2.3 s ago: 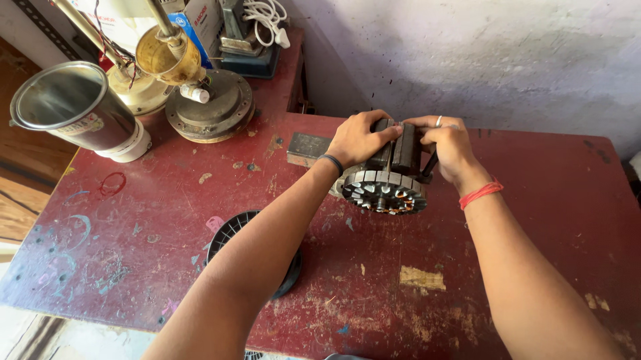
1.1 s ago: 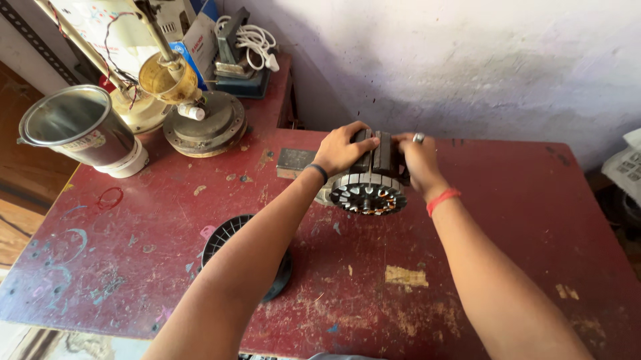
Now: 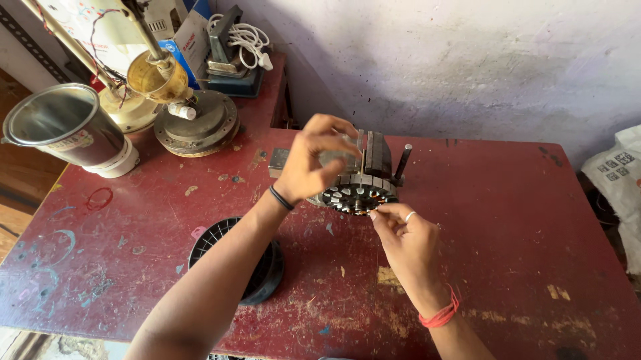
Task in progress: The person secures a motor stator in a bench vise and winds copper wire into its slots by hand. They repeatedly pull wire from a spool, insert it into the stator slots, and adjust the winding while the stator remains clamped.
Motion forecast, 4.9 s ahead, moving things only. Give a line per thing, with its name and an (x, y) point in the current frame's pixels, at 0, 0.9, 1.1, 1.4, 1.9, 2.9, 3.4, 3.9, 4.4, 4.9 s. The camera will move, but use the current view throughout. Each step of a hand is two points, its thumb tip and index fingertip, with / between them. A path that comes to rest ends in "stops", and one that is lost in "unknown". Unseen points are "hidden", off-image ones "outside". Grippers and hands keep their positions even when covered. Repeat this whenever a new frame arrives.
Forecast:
thin copper wire strand: (373, 213) (381, 198) (382, 182) (382, 175) (381, 198) (375, 206) (372, 219) (364, 243) (353, 259) (357, 220)
left hand: (336, 164)/(354, 160) (356, 207)/(371, 190) (359, 202)/(376, 186) (357, 193)/(376, 172) (367, 196)/(371, 173) (368, 195)/(370, 176) (363, 201)/(368, 176) (365, 202)/(370, 178) (366, 202)/(370, 178) (314, 189)/(312, 146)
right hand: (375, 216)/(378, 209) (388, 199)/(385, 199) (385, 181)/(384, 182) (385, 174)/(387, 172) (387, 200)/(389, 194) (378, 207)/(378, 203) (376, 224)/(375, 221) (367, 256)/(363, 252) (352, 280)/(352, 282) (374, 284)/(382, 290)

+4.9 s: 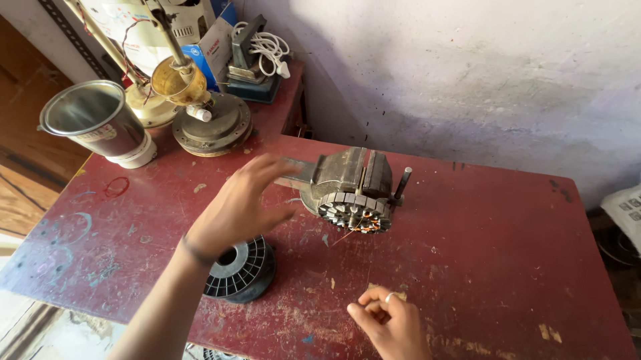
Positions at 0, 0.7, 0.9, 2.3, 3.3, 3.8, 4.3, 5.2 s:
black spool of copper wire: (238, 267) (247, 284) (275, 288) (283, 264) (242, 269) (189, 216) (171, 248) (164, 235)
thin copper wire strand: (343, 240) hidden hidden hidden hidden (338, 261) (366, 257) (368, 275)
left hand: (295, 212)/(295, 169) (239, 288)/(233, 237) (257, 276)/(250, 234) (262, 235)/(256, 217) (187, 240)/(219, 219) (157, 217)/(144, 196) (151, 239)/(135, 213) (163, 240)/(131, 207)
right hand: (352, 307)/(360, 313) (309, 337)/(309, 308) (311, 327)/(312, 260) (296, 315)/(291, 319) (301, 298)/(296, 311) (371, 286)/(351, 292) (416, 266)/(396, 267) (364, 330)/(371, 337)

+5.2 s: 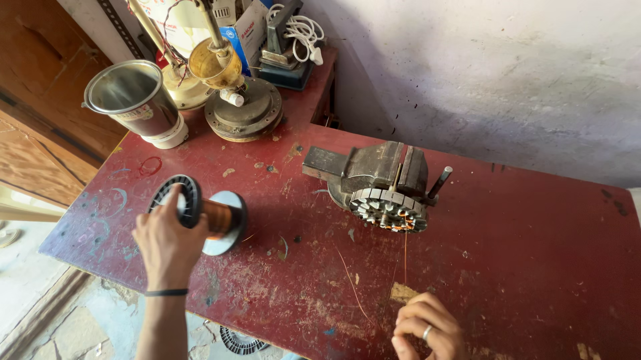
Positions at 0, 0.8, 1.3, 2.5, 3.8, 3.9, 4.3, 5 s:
black spool of copper wire: (203, 214) (244, 218) stops
thin copper wire strand: (405, 275) (387, 270) (398, 239) (396, 258) (401, 246) (399, 248) (383, 252) (370, 263)
left hand: (202, 219)/(175, 184) (403, 233)/(406, 242) (395, 222)/(398, 247) (389, 253)/(395, 239) (406, 240)/(408, 263) (397, 247)/(399, 269) (381, 259)/(367, 286) (361, 287)/(356, 308)
right hand: (397, 331)/(403, 339) (350, 319)/(379, 337) (431, 235)/(458, 203) (406, 275)/(402, 272) (402, 184)/(402, 182) (401, 184)/(401, 184) (400, 186)/(396, 192) (405, 188)/(402, 194)

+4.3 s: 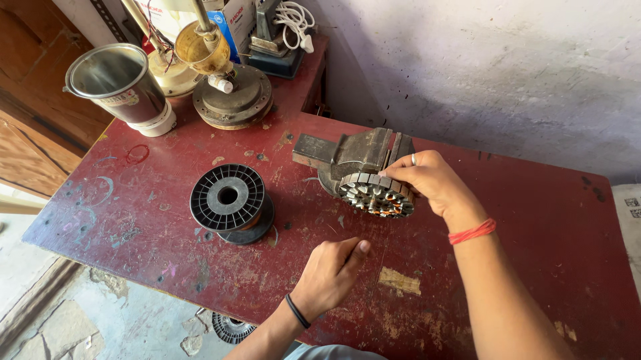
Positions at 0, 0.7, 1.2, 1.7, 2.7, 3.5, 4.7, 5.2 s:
thin copper wire strand: (371, 235) (358, 247) (354, 254) (358, 257) (357, 255) (368, 261) (387, 206) (382, 201)
left hand: (369, 240)/(355, 267) (349, 269)/(344, 290) (341, 285)/(348, 306) (343, 278)/(316, 311) (337, 279)/(310, 305) (346, 313)/(323, 317) (377, 204)/(381, 212) (372, 196)/(377, 201)
right hand: (388, 171)/(384, 177) (393, 173)/(390, 180) (403, 195)/(402, 164) (392, 208)/(398, 174) (386, 198)/(396, 171) (380, 228)/(377, 223) (411, 177)/(409, 173) (405, 174)/(402, 167)

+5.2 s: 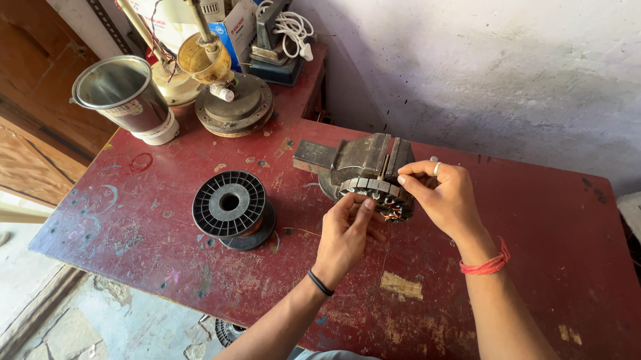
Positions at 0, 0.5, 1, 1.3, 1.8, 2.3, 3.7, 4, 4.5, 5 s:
thin copper wire strand: (381, 205) (378, 205) (377, 208) (375, 217) (374, 239) (373, 249) (363, 251) (366, 256) (364, 260) (388, 206)
left hand: (370, 200)/(375, 205) (371, 202)/(375, 212) (371, 205)/(374, 215) (373, 215)/(371, 211) (368, 250)/(365, 241) (357, 282)/(365, 279) (327, 298)/(341, 296) (330, 307)/(344, 310) (369, 246)/(381, 227) (377, 208)/(376, 204)
right hand: (402, 178)/(400, 171) (403, 177)/(402, 169) (390, 172)/(390, 168) (393, 179)/(386, 172) (387, 180)/(383, 176) (407, 193)/(406, 183) (414, 224)/(413, 224) (382, 232)/(386, 220) (366, 275)/(364, 272) (403, 207)/(401, 202)

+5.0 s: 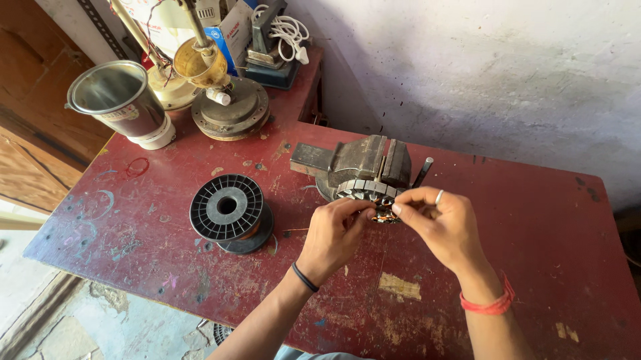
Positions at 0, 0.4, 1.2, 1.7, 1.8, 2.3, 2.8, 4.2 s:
thin copper wire strand: (384, 208) (382, 200) (380, 195) (377, 200) (376, 202) (374, 217) (369, 234) (368, 243)
left hand: (372, 210)/(371, 207) (371, 199)/(367, 207) (371, 195)/(367, 210) (371, 198)/(365, 221) (371, 201)/(365, 222) (369, 211)/(367, 237) (362, 242)/(362, 254) (345, 271)/(357, 260)
right hand: (398, 209)/(397, 204) (399, 189)/(401, 182) (392, 180)/(395, 175) (381, 177)/(389, 172) (382, 178)/(389, 174) (391, 181)/(392, 179) (422, 198)/(423, 190) (382, 207)/(390, 175)

